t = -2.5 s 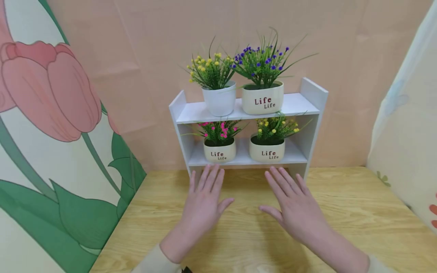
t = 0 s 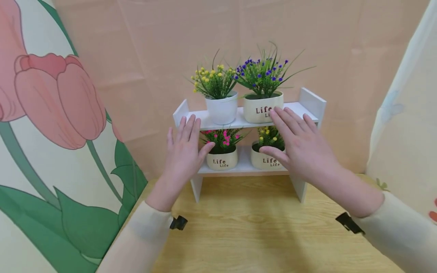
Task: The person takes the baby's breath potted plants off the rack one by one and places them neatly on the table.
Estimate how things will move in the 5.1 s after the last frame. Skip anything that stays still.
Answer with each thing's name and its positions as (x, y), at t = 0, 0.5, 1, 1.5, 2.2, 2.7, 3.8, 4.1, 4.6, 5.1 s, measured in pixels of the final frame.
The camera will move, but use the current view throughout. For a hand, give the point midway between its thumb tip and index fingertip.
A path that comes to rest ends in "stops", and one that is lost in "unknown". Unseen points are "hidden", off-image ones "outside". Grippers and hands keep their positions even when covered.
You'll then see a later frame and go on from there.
purple flowers in oval cream pot: (264, 96) (264, 96) (264, 96) (264, 96) (263, 96) (264, 95) (268, 92) (270, 91) (276, 91) (283, 101)

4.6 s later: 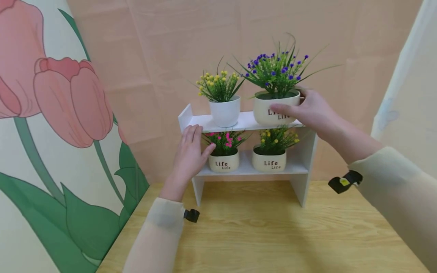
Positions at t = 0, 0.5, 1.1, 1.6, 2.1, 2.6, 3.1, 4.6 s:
purple flowers in oval cream pot: (277, 95) (284, 104) (294, 121) (302, 139) (315, 156) (322, 174) (326, 184) (337, 203)
right hand: (284, 100) (298, 103) (312, 122) (322, 143) (333, 162) (332, 179) (337, 189) (347, 206)

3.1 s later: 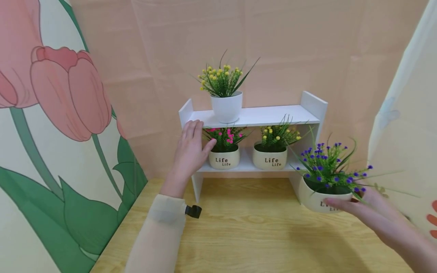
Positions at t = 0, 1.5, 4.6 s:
purple flowers in oval cream pot: (327, 182) (336, 201) (336, 216)
right hand: (338, 187) (347, 204) (385, 211)

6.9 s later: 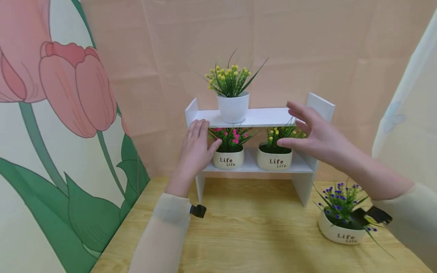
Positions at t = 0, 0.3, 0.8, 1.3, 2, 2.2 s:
right hand: (291, 121) (278, 109) (263, 98) (254, 97) (241, 97) (242, 96)

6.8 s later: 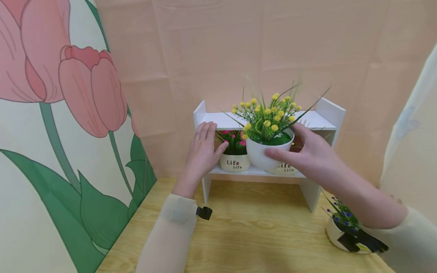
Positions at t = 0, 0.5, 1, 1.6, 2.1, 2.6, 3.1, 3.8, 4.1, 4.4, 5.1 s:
yellow flowers in round white pot: (269, 136) (269, 156) (272, 172) (276, 188) (279, 197) (281, 201) (286, 208) (291, 211) (294, 213) (295, 214) (298, 217)
right hand: (282, 139) (283, 163) (282, 173) (286, 188) (289, 196) (292, 202) (298, 207) (301, 211) (304, 213) (306, 214) (309, 215)

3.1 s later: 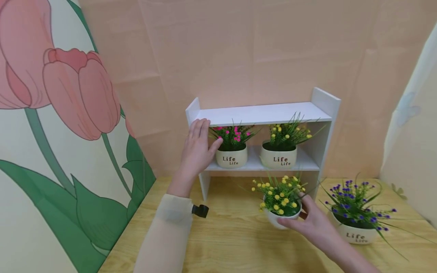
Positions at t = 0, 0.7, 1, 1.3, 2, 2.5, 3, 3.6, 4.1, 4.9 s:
yellow flowers in round white pot: (283, 205) (289, 208) (292, 209) (293, 211) (296, 213) stops
right hand: (296, 204) (299, 207) (301, 209) (304, 210) (308, 211) (308, 212) (309, 213) (311, 213) (314, 215) (327, 218)

